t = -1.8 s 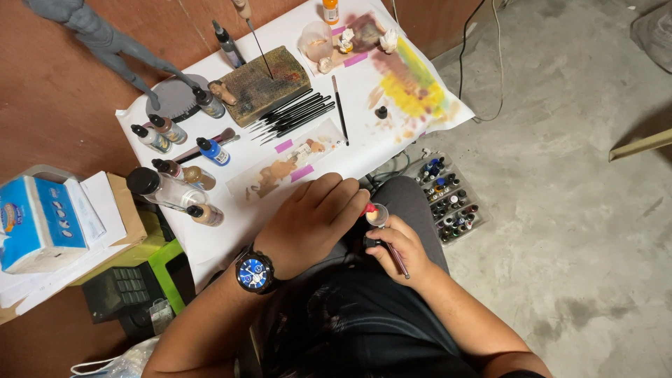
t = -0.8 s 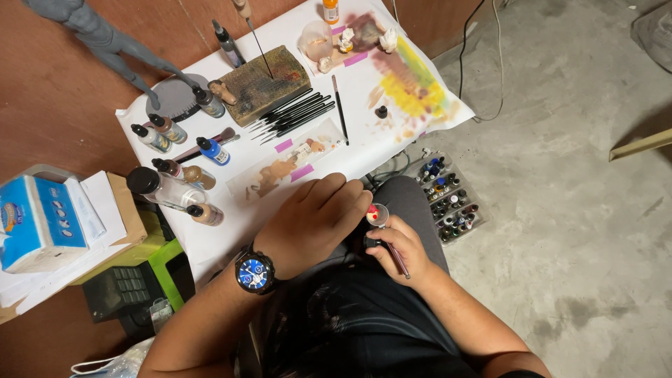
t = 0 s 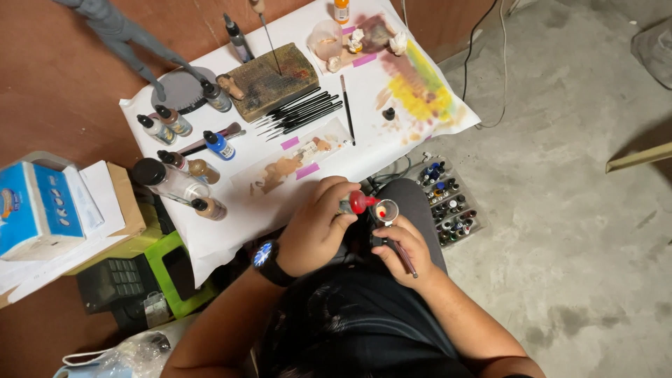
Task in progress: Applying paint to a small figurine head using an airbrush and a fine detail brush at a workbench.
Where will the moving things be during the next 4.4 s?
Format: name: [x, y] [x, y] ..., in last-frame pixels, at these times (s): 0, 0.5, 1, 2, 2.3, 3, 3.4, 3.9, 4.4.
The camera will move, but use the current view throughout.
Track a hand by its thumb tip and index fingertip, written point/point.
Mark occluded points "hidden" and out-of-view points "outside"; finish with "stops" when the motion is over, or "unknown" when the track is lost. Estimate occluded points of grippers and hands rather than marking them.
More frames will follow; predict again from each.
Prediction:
airbrush with paint cup: [393, 237] [394, 210] [380, 204] [377, 206] [380, 209] [403, 206] [393, 218] [394, 211] [388, 216]
red paint dropper bottle: [355, 203] [358, 219] [360, 222] [355, 222] [354, 223] [262, 148] [244, 136] [244, 133] hidden
left hand: [352, 208]/[359, 184] [355, 228]/[364, 211] [355, 227]/[364, 220] [360, 233]/[355, 207] [355, 233]/[353, 208] [268, 151]/[254, 137] [248, 141]/[235, 123] [251, 140]/[228, 114] [249, 137]/[228, 111]
right hand: [372, 245]/[374, 230] [375, 218]/[374, 207] [372, 223]/[368, 205] [366, 224]/[364, 209] [370, 227]/[366, 211] [401, 212]/[385, 212] [391, 229]/[378, 229] [389, 223]/[379, 218] [382, 234]/[372, 225]

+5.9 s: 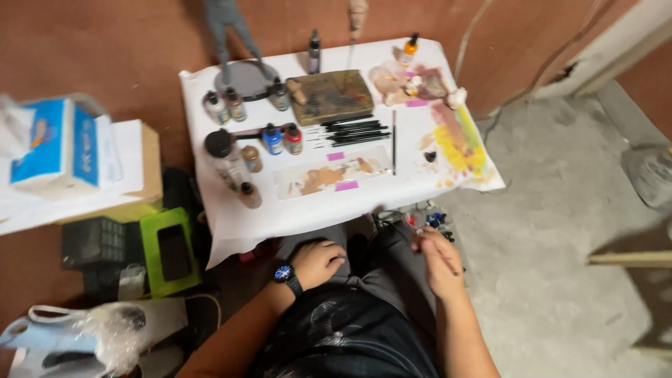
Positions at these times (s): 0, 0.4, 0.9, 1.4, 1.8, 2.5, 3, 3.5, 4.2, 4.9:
airbrush with paint cup: [425, 234] [432, 230] [434, 234] [428, 234] [424, 238] [416, 248] [417, 240] [419, 237] [416, 240] [408, 241]
right hand: [429, 239]/[413, 247] [434, 237]/[422, 248] [431, 238]/[417, 249] [423, 239]/[410, 249] [422, 243]/[410, 248] [419, 254]/[402, 259] [414, 249]/[401, 247] [416, 244]/[403, 242] [420, 251]/[396, 251] [414, 262]/[393, 255]

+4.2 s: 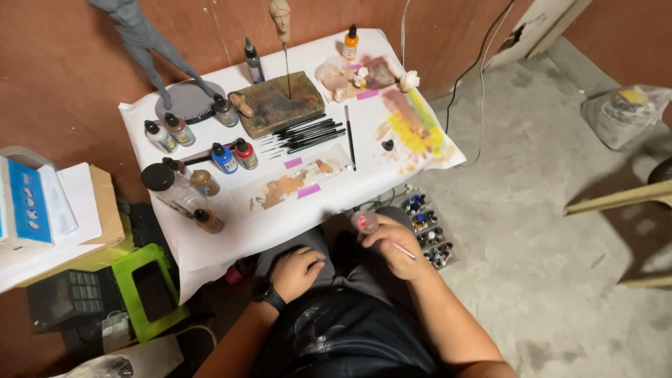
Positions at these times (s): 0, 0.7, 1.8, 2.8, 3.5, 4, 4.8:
airbrush with paint cup: [380, 233] [372, 236] [378, 235] [383, 222] [415, 210] [413, 208] [460, 177]
right hand: [384, 244]/[364, 247] [380, 256]/[362, 253] [379, 258]/[363, 247] [382, 232]/[361, 232] [426, 214]/[410, 226] [420, 213]/[406, 224] [452, 180]/[455, 173]

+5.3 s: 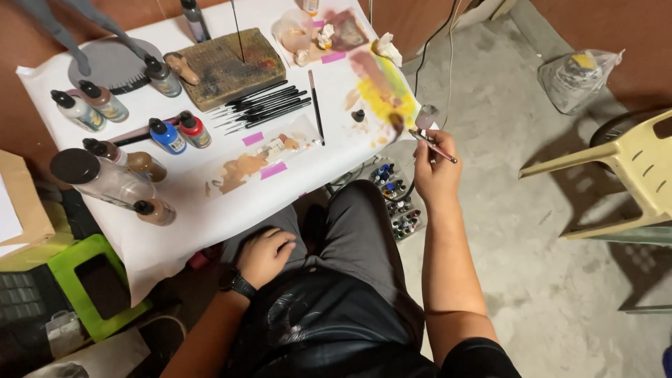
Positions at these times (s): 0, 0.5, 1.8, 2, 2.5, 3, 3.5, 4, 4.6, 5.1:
airbrush with paint cup: [430, 141] [429, 144] [427, 147] [428, 148] [434, 148] [431, 152] [436, 151] [436, 152] [429, 156] [426, 156]
right hand: [425, 143]/[430, 134] [423, 145]/[428, 139] [421, 147]/[426, 143] [422, 147]/[427, 142] [428, 147]/[433, 142] [426, 149]/[431, 143] [431, 149]/[436, 146] [430, 150]/[436, 147] [424, 153]/[431, 150] [421, 153]/[427, 150]

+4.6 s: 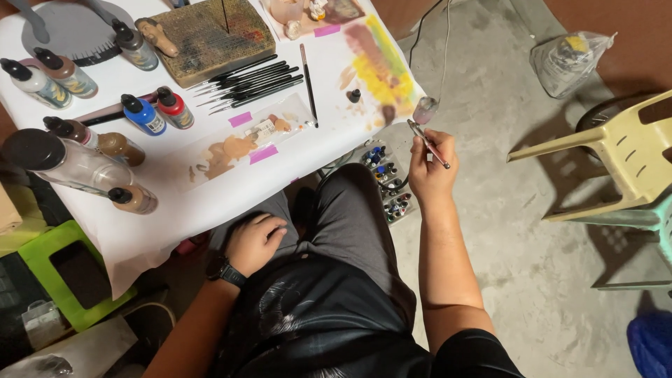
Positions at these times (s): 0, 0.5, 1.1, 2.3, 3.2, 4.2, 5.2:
airbrush with paint cup: [426, 140] [423, 140] [442, 146] [431, 152] [439, 148] [441, 148] [410, 152]
right hand: [421, 137]/[428, 133] [419, 137]/[425, 134] [436, 143]/[445, 131] [425, 147]/[432, 145] [433, 144]/[440, 141] [434, 144]/[443, 134] [404, 148]/[410, 144]

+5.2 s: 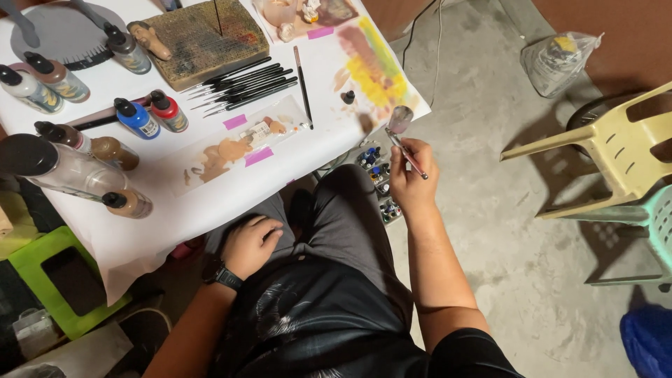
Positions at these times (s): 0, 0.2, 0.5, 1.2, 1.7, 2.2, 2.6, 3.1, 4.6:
airbrush with paint cup: [405, 150] [409, 148] [410, 148] [412, 149] [409, 147] [415, 161] [408, 166] [409, 166] [411, 207]
right hand: [399, 146]/[405, 143] [401, 145]/[409, 140] [403, 145]/[410, 141] [404, 144]/[409, 137] [402, 142]/[408, 137] [409, 156]/[415, 146] [401, 162]/[408, 156] [402, 161]/[410, 156] [397, 200]/[396, 197]

